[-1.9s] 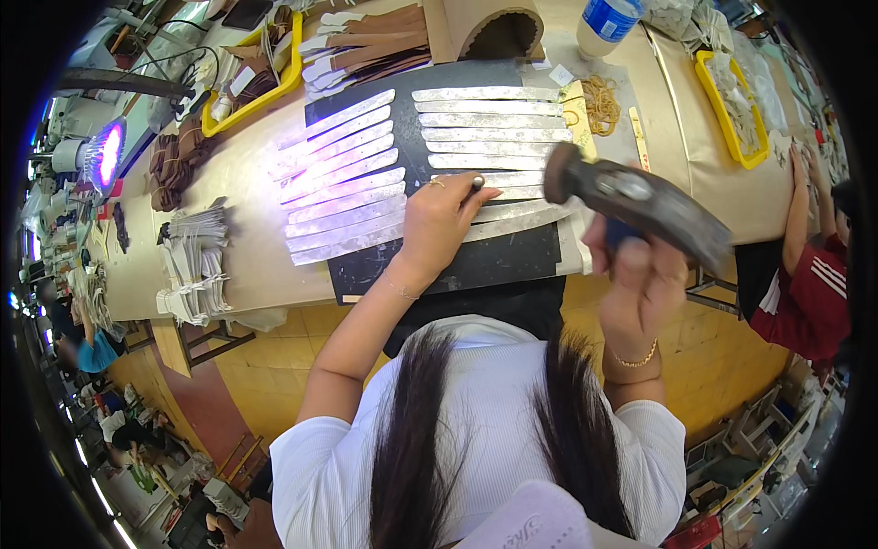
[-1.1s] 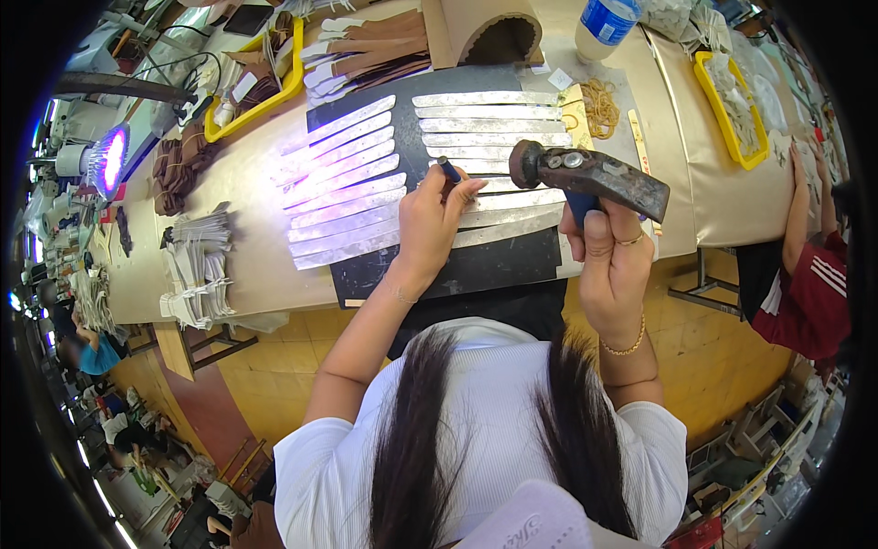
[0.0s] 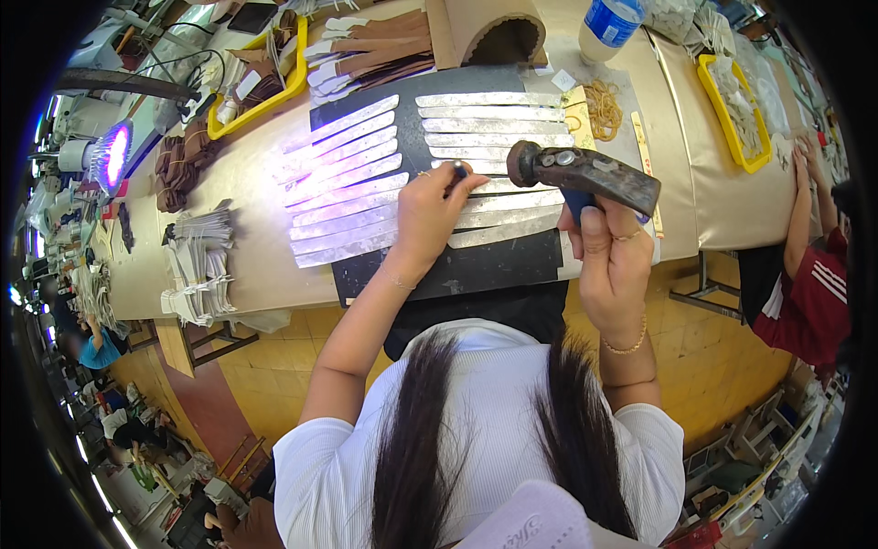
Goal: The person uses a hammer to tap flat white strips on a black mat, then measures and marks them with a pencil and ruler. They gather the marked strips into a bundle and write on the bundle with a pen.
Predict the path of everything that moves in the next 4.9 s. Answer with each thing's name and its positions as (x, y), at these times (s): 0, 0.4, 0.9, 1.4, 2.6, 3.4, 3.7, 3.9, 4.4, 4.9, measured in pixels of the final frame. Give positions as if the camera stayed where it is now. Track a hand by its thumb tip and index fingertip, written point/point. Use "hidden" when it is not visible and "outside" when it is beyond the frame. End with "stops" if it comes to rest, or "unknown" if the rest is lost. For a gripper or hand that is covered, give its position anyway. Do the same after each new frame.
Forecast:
hammer with blue and wood handle: (576, 183) (497, 185) (546, 173) (567, 172) (540, 156) (564, 139) (565, 144) (562, 148) (597, 116) (560, 104)
blue-handled metal punch: (458, 173) (460, 174) (462, 174) (440, 160) hidden (435, 126) (439, 128) (442, 130) (466, 140) (429, 129)
left hand: (481, 181)/(466, 175) (478, 196)/(468, 184) (473, 183)/(462, 173) (461, 167)/(453, 168) (482, 169)/(467, 161) (462, 135)/(447, 140) (466, 137)/(450, 141) (468, 139)/(451, 142) (482, 148)/(463, 145) (462, 136)/(444, 139)
right hand: (575, 211)/(569, 179) (529, 215)/(507, 168) (546, 202)/(542, 170) (563, 198)/(559, 175) (523, 180)/(518, 133) (561, 173)/(558, 136) (565, 178)/(561, 142) (563, 180)/(559, 144) (564, 151)/(548, 115) (570, 133)/(564, 101)

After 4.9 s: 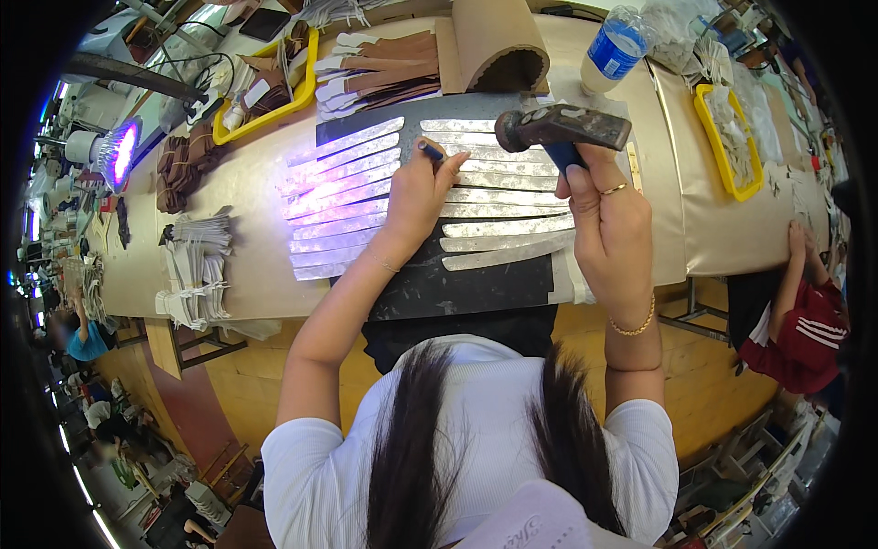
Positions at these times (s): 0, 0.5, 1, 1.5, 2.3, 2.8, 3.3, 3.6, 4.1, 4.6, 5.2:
hammer with blue and wood handle: (561, 140) (577, 143) (576, 137) (477, 112) (579, 69) (568, 63) (535, 68) (558, 80) (561, 82) (560, 52) (506, 63)
blue-handled metal punch: (432, 152) (437, 139) (444, 142) (441, 136) (437, 125) (444, 130) (450, 130) (437, 110) (434, 109) (447, 119) (431, 102)
left hand: (464, 160)/(446, 163) (463, 149)/(447, 154) (470, 153)/(450, 154) (482, 164)/(457, 162) (465, 132)/(446, 140) (471, 142)/(446, 146) (470, 140)/(447, 142) (464, 122)/(445, 128) (462, 118)/(445, 124) (466, 130)/(443, 130) (458, 107)/(437, 119)
right hand: (568, 169)/(565, 136) (574, 173)/(569, 140) (567, 179)/(566, 156) (506, 153)/(497, 121) (558, 153)/(550, 118) (547, 153)/(545, 120) (532, 130)/(535, 92) (554, 140)/(553, 96) (553, 150)/(552, 121) (532, 125)/(537, 92) (538, 118)/(529, 78)

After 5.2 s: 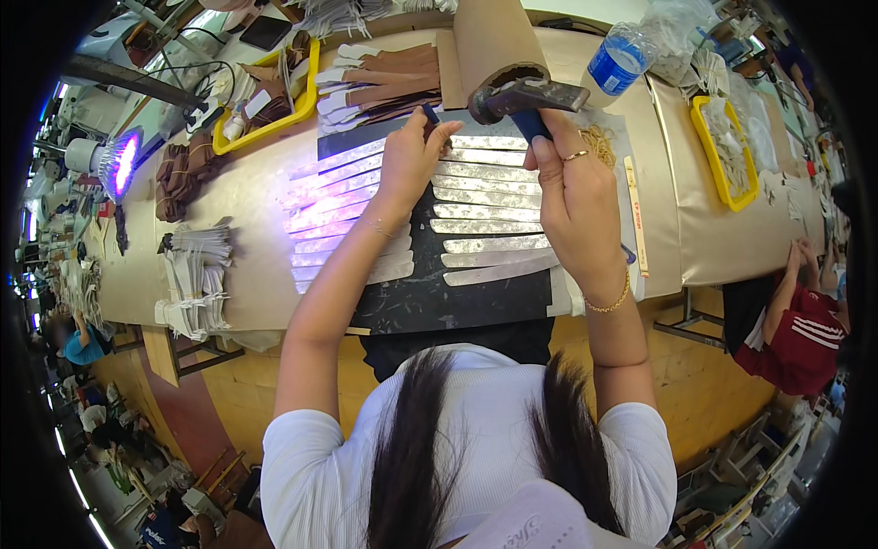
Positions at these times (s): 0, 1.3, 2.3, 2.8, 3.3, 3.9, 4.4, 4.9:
hammer with blue and wood handle: (525, 110) (513, 71) (658, 217) (662, 215) (664, 224) stops
blue-handled metal punch: (432, 118) (445, 120) (531, 152) (602, 187) stops
yellow template ruler strip: (637, 214) (637, 214) (637, 214) (637, 214) (647, 208) (653, 279) (497, 242) (459, 245)
left hand: (459, 123)/(438, 134) (465, 126)/(442, 129) (554, 159)/(528, 167) (589, 175)/(596, 174) (579, 154)/(579, 135) (530, 266)/(537, 222) (468, 200)/(486, 212) (429, 204)/(458, 216)
right hand: (540, 140)/(532, 99) (525, 108)/(520, 68) (643, 220)/(655, 206) (638, 214)/(647, 208) (620, 223)/(630, 228) (626, 292)/(636, 300) (574, 221)/(574, 216) (549, 202)/(551, 204)

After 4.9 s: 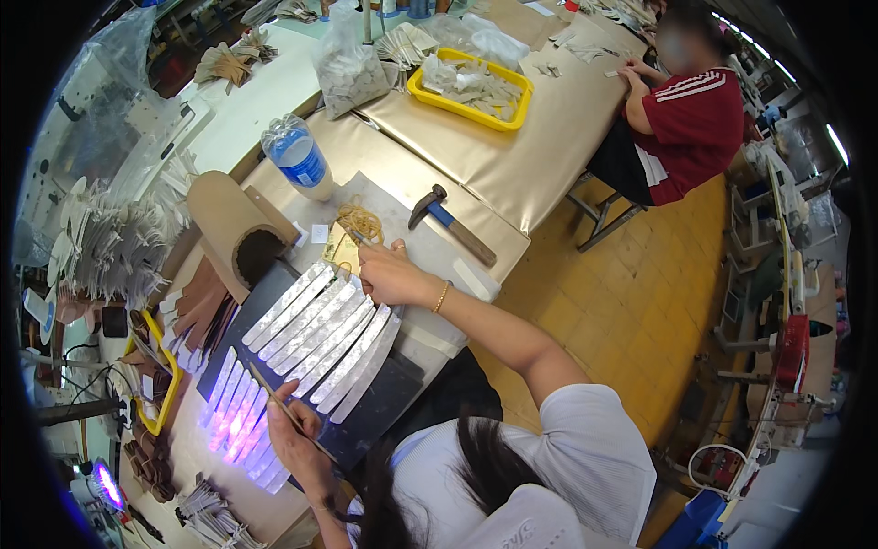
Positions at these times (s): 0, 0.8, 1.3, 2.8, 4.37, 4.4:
yellow template ruler strip: (292, 416) (271, 406) (221, 441) (208, 368) (215, 386) (215, 385)
green pencil: (359, 239) (374, 259) (373, 217) (220, 350) (293, 322) (293, 322)
left hand: (264, 399)/(296, 383) (281, 422)/(266, 406) (239, 444)/(221, 434) (215, 383)/(213, 380) (242, 379)/(233, 368) (243, 380)/(234, 368)
right hand: (370, 290)/(372, 290) (406, 275)/(397, 274) (425, 187)/(371, 196) (225, 378)/(210, 345) (255, 317)/(264, 311) (256, 318)/(265, 312)

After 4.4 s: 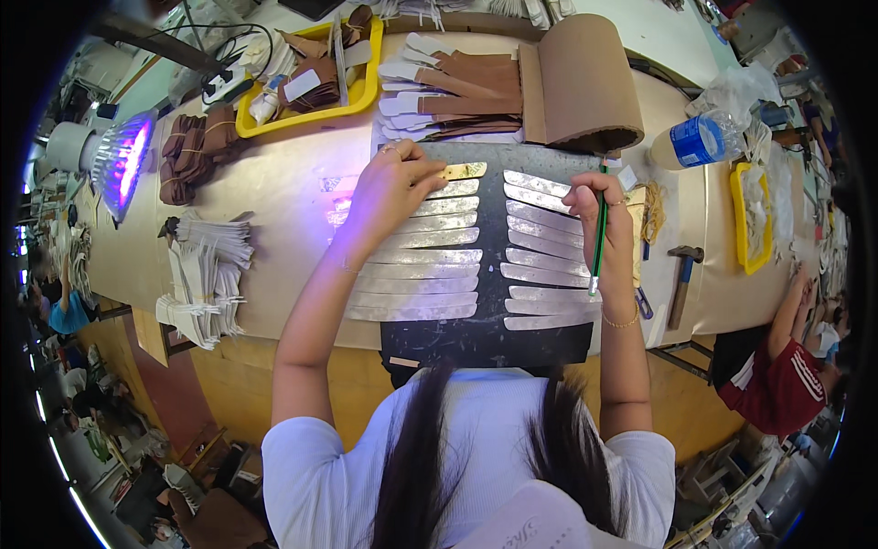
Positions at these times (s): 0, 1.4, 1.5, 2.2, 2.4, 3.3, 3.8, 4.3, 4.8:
yellow template ruler strip: (442, 173) (435, 174) (436, 174) (444, 175) (445, 175) (437, 193) stops
green pencil: (599, 231) (508, 220) (514, 217) (500, 190) (498, 186) (543, 194) (540, 209) (529, 214) (489, 213)
left hand: (439, 185)/(439, 164) (432, 184)/(429, 168) (432, 183)/(430, 168) (437, 179)/(435, 172) (436, 178)/(437, 171) (431, 202)/(430, 188) stops
right hand: (577, 187)/(570, 184) (485, 198)/(486, 181) (489, 195)/(491, 182) (464, 179)/(469, 171) (462, 177)/(469, 172) (496, 174)/(502, 173) (493, 190)/(500, 187) (483, 194)/(489, 189) (455, 198)/(461, 193)

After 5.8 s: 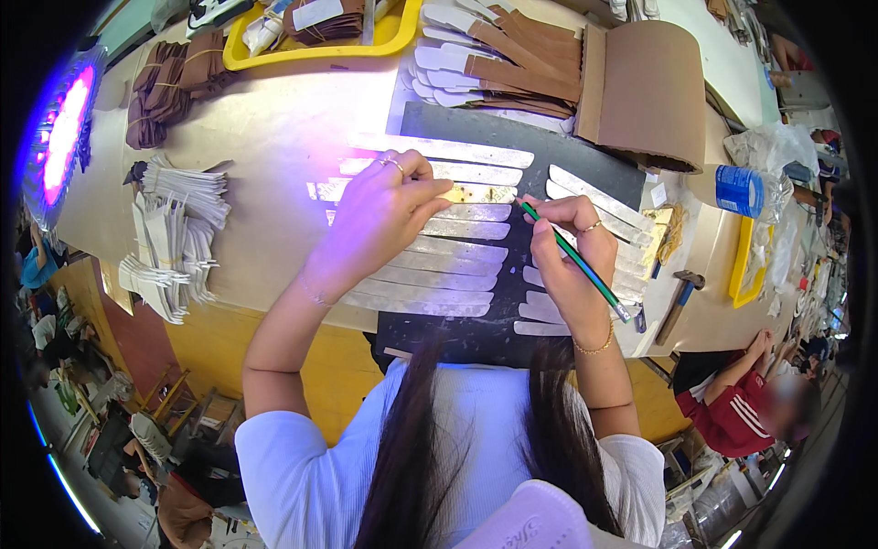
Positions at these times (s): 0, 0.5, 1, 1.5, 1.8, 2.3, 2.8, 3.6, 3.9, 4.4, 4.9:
yellow template ruler strip: (456, 194) (459, 192) (461, 191) (463, 191) (463, 191) (459, 211) (455, 211) (457, 211) (458, 208) (453, 228) (455, 227)
green pencil: (572, 255) (565, 263) (563, 263) (523, 236) (517, 231) (573, 265) (554, 278) (509, 256) (508, 251) (553, 292) (546, 291)
right hand: (534, 219)/(543, 218) (525, 226)/(534, 221) (521, 229)/(531, 223) (485, 207)/(496, 201) (482, 206)/(493, 202) (530, 227)/(538, 227) (511, 243)/(520, 236) (474, 230)/(487, 226) (477, 226)/(488, 224) (514, 256)/(523, 254) (509, 257)/(517, 253)

